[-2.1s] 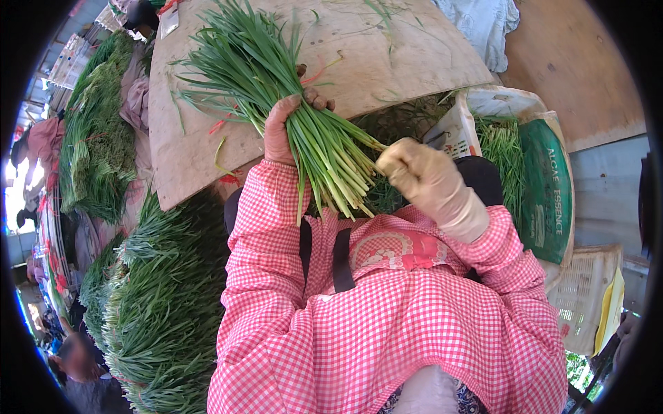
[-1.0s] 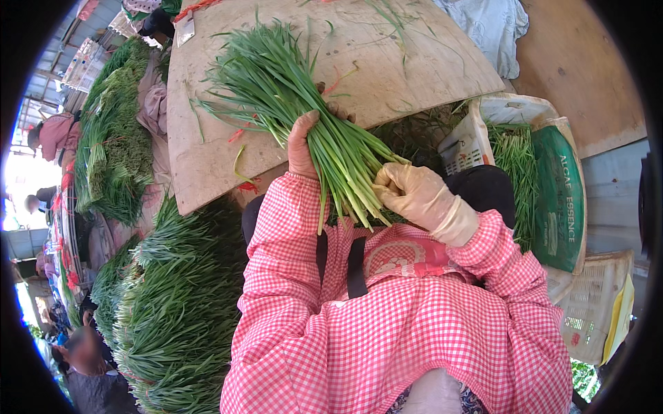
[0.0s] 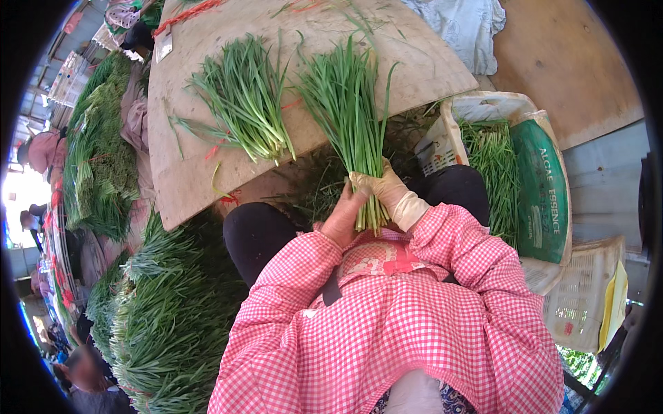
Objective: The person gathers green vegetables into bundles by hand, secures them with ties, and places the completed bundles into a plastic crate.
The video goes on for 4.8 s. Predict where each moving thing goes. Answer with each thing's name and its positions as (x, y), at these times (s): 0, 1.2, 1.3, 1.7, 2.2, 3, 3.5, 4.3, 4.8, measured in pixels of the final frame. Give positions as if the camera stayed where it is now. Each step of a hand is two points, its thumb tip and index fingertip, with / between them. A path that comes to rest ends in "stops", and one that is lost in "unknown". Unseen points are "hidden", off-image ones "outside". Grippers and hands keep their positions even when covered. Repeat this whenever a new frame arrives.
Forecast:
bunch of green chives: (354, 129) (356, 149) (360, 142) (370, 142) (370, 140) (363, 124) (365, 138) stops
left hand: (365, 185)/(364, 174) (385, 210)/(385, 194) (386, 216)/(387, 197) (382, 221)/(384, 196) (382, 210)/(383, 197) (370, 199)/(377, 185) (374, 200)/(380, 190) (361, 199)/(384, 188) (370, 195)/(383, 189)
right hand: (355, 173)/(362, 157) (382, 184)/(374, 184) (381, 170)/(366, 162) (391, 158)/(387, 148) (388, 157)/(380, 156) (395, 158)/(377, 149) (382, 165)/(374, 159) (390, 162)/(369, 164) (385, 173)/(376, 169)

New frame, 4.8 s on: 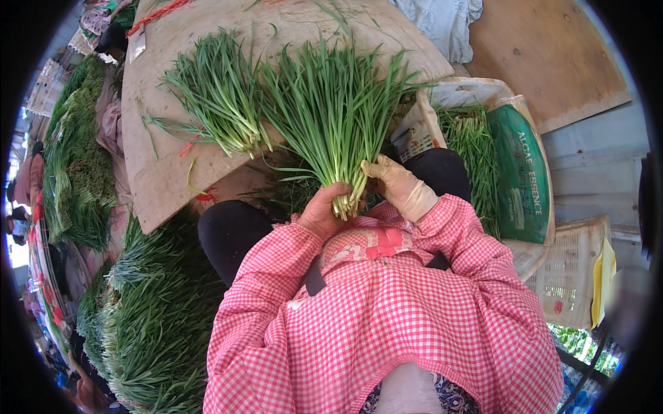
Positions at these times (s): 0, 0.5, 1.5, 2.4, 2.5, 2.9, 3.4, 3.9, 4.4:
bunch of green chives: (337, 126) (335, 127) (340, 126) (334, 122) (335, 120) (323, 122) (291, 121) (337, 97) (375, 106)
single yellowish chive stalk: hidden hidden (339, 180) (330, 195) (334, 198) (330, 129) hidden hidden hidden
left hand: (348, 184)/(360, 178) (341, 184)/(358, 173) (349, 180)/(366, 172) (347, 181)/(361, 171) (347, 180)/(360, 169) (319, 213)/(329, 188) (300, 235)/(310, 202) (354, 186)/(346, 155) (359, 216)/(330, 149)
right hand: (362, 161)/(352, 158) (372, 161)/(368, 164) (353, 234)/(363, 231) (346, 252)/(348, 247) (348, 247)/(351, 241) (375, 162)/(353, 129) (443, 144)/(442, 126) (333, 194)/(328, 154) (370, 156)/(344, 146)

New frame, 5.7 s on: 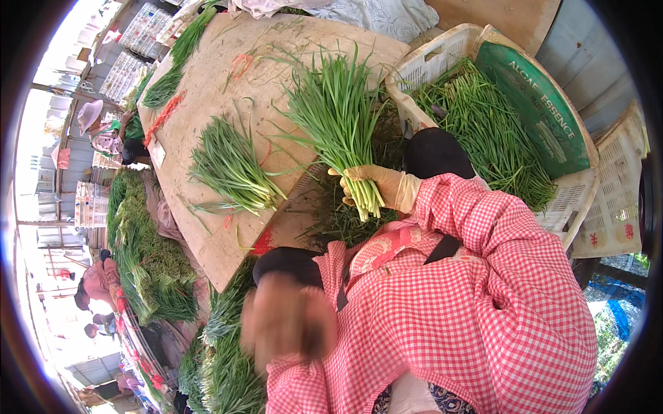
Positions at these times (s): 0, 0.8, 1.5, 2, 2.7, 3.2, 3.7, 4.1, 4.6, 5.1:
bunch of green chives: (340, 129) (331, 151) (326, 153) (329, 155) (334, 154) (334, 155) (327, 147) (335, 147) (341, 143) (344, 127)
left hand: (320, 327)/(292, 321) (345, 201)/(356, 194) (343, 201)/(354, 198) (351, 202)/(360, 195) (357, 207)/(361, 194) (360, 207)/(364, 192) (360, 203)/(362, 189) (372, 206)/(366, 189) (377, 202)/(366, 184) (380, 199)/(364, 184)
right hand: (353, 168)/(335, 172) (347, 186)/(343, 186) (350, 181)/(340, 180) (351, 186)/(343, 189) (354, 176)/(355, 161) (367, 129)/(377, 126) (391, 208)/(395, 195) (351, 179)/(340, 149) (383, 164)/(378, 145) (330, 152)/(327, 150)

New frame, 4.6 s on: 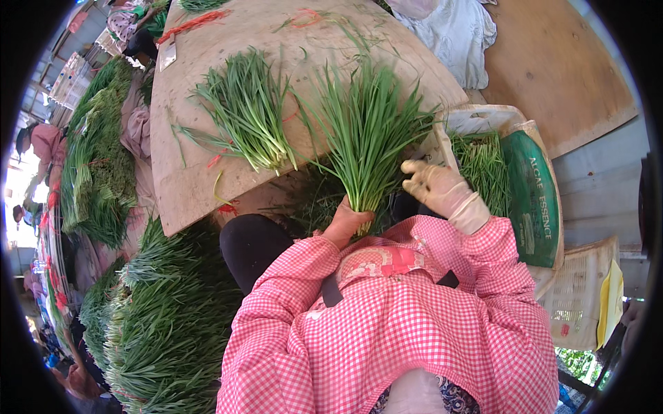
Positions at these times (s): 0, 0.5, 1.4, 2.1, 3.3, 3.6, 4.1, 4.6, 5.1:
bunch of green chives: (366, 143) (372, 130) (378, 135) (368, 143) (356, 143) (359, 142) (377, 144) (318, 147) (282, 159)
left hand: (373, 214)/(368, 193) (372, 212)/(362, 191) (371, 211)/(363, 194) (377, 211)/(371, 195) (371, 199)/(376, 197) (366, 195)/(379, 193) (397, 225)/(410, 218) (382, 198)/(379, 176) (334, 179)/(349, 169)
right hand: (408, 184)/(409, 164) (363, 147)/(357, 143) (374, 111)/(376, 119) (429, 85)/(413, 85) (418, 184)/(416, 186) (401, 189)/(375, 198) (387, 193)/(375, 197) (377, 206)/(387, 161) (358, 227)/(352, 172)

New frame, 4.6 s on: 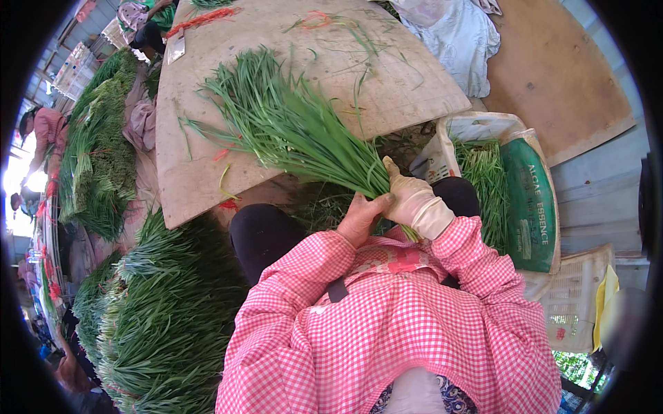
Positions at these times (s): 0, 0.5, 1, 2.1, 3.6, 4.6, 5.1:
bunch of green chives: (326, 145) (293, 156) (267, 163) (150, 176) (254, 107) (258, 105) (274, 106)
left hand: (389, 197)/(384, 177) (343, 176)/(357, 168) (273, 163)/(278, 134) (173, 192)/(168, 140) (270, 123)/(241, 99) (257, 126)/(232, 114) (211, 137)/(191, 130)
right hand: (382, 205)/(393, 162) (363, 225)/(361, 170) (397, 203)/(397, 188) (257, 251)/(237, 168) (324, 124)/(321, 116) (356, 179)/(348, 167) (501, 248)/(500, 243)

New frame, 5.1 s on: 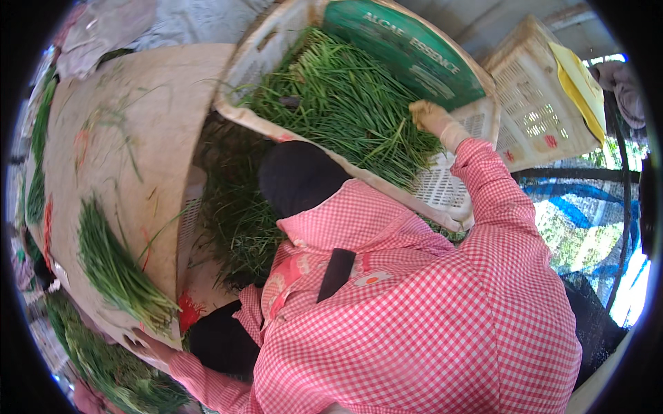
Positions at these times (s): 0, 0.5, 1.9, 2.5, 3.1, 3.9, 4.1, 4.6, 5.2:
left hand: (130, 331)/(122, 336) (138, 339)/(135, 342) (136, 351)/(140, 353) (137, 350)/(140, 352) (139, 349)/(141, 350) (139, 352)/(141, 352) (140, 355)/(140, 356) (142, 356)/(142, 358) (138, 348)/(138, 347)
right hand: (409, 117)/(404, 113) (405, 138)/(391, 121) (394, 201)/(405, 178) (383, 200)/(395, 195) (419, 177)/(419, 166) (402, 191)/(410, 188) (383, 202)/(404, 184) (388, 197)/(399, 196) (385, 201)/(393, 192)

